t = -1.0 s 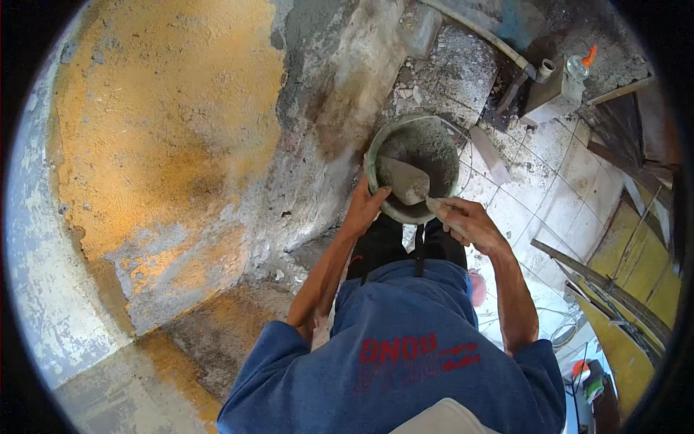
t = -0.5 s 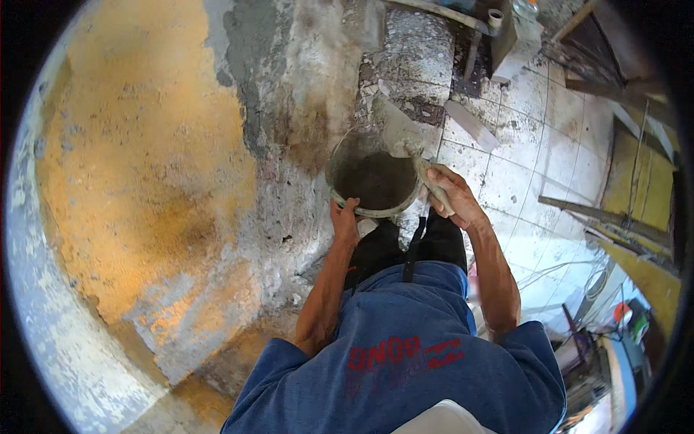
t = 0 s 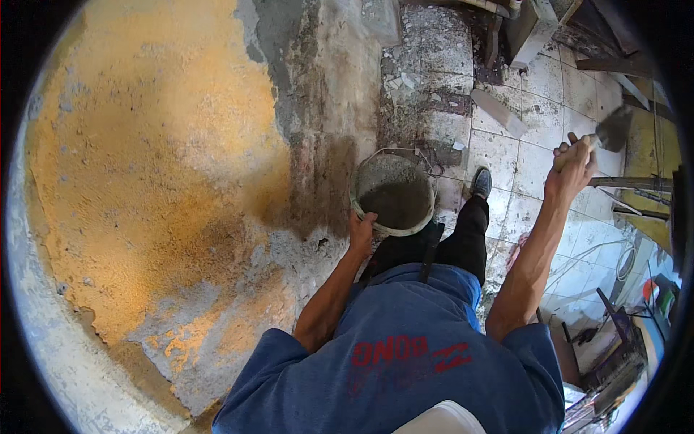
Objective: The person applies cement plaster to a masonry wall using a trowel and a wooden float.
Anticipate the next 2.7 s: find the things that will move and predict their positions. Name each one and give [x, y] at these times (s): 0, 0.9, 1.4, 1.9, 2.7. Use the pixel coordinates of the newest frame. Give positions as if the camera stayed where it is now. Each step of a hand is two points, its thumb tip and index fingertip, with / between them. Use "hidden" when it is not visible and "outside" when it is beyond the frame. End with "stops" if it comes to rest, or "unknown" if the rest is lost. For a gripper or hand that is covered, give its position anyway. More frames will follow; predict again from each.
gray-green cement bucket: [393, 193] [398, 178] [400, 185] [379, 185] [367, 215]
metal trowel with wooden handle: [604, 135] [409, 181] [402, 210] [417, 155] [297, 184]
left hand: [372, 215]/[367, 206] [381, 210]/[364, 187] [382, 214]/[371, 190] [361, 211]/[347, 198] [345, 243]/[334, 230]
right hand: [582, 135]/[581, 135] [431, 211]/[423, 192] [426, 226]/[421, 221] [439, 178]/[428, 177] [322, 222]/[322, 208]

